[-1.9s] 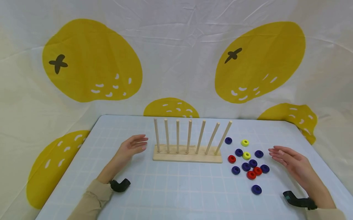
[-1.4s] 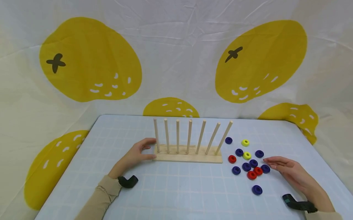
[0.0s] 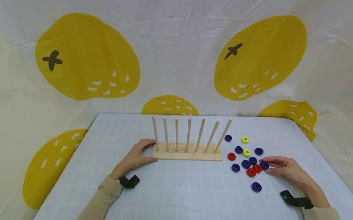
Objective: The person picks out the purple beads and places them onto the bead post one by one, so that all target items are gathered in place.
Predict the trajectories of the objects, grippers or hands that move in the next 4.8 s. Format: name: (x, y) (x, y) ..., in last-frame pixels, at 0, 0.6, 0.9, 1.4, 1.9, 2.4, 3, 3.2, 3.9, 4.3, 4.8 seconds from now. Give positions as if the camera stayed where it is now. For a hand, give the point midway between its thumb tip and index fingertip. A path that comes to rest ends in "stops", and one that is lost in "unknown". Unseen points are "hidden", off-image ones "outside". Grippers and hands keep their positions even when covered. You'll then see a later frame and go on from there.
purple bead: (265, 166) (265, 165) (267, 164) (269, 157) (268, 147) (265, 141) (259, 138) (258, 135) (246, 125) (236, 121) (223, 118)
right hand: (264, 166) (266, 164) (268, 164) (270, 156) (270, 146) (266, 140) (262, 136) (261, 134) (248, 123) (238, 121) (223, 117)

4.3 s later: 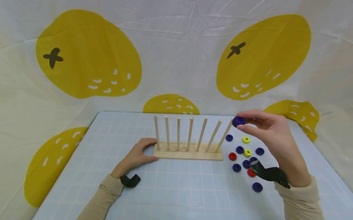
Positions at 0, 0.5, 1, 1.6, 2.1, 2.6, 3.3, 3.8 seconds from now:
purple bead: (239, 122) (226, 118) (210, 112) (189, 103) (172, 101) (158, 107) (155, 114) (159, 143)
right hand: (240, 121) (225, 117) (209, 112) (187, 103) (169, 102) (156, 108) (152, 115) (152, 115)

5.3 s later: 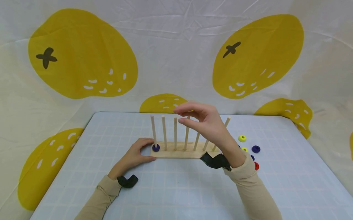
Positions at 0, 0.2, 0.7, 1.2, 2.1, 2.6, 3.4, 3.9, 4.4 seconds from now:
right hand: (177, 117) (184, 118) (203, 119) (232, 118) (265, 123) (263, 131) (256, 144) stops

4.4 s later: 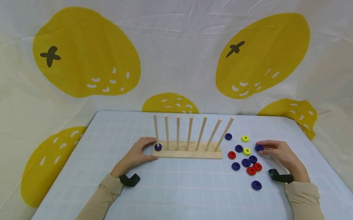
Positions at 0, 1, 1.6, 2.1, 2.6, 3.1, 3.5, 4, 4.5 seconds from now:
purple bead: (259, 148) (260, 140) (257, 135) (250, 135) (241, 138) (229, 143) (217, 141) (211, 136) (204, 124)
right hand: (259, 148) (260, 139) (257, 135) (250, 135) (241, 138) (228, 143) (217, 142) (210, 138) (204, 125)

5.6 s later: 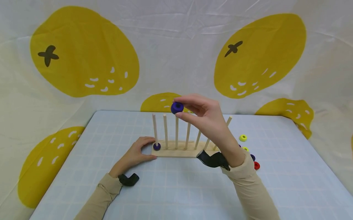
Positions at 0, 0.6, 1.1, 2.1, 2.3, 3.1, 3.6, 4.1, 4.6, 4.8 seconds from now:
purple bead: (177, 108) (162, 110) (158, 111) (157, 144) stops
right hand: (176, 109) (159, 110) (156, 112) (151, 113) (153, 113) (176, 125) (197, 132) (227, 126) (254, 113) (244, 115)

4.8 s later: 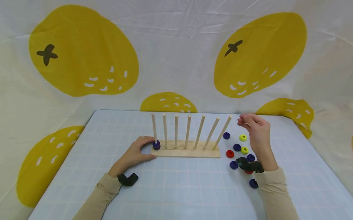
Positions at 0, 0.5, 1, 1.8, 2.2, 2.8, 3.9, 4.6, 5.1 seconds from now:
purple bead: (227, 136) (227, 136) (226, 135) (225, 139) (225, 138) (226, 135) (230, 127) (238, 120) (243, 118)
right hand: (244, 115) (229, 125) (228, 133) (224, 140) (225, 138) (226, 135) (230, 126) (238, 119) (242, 116)

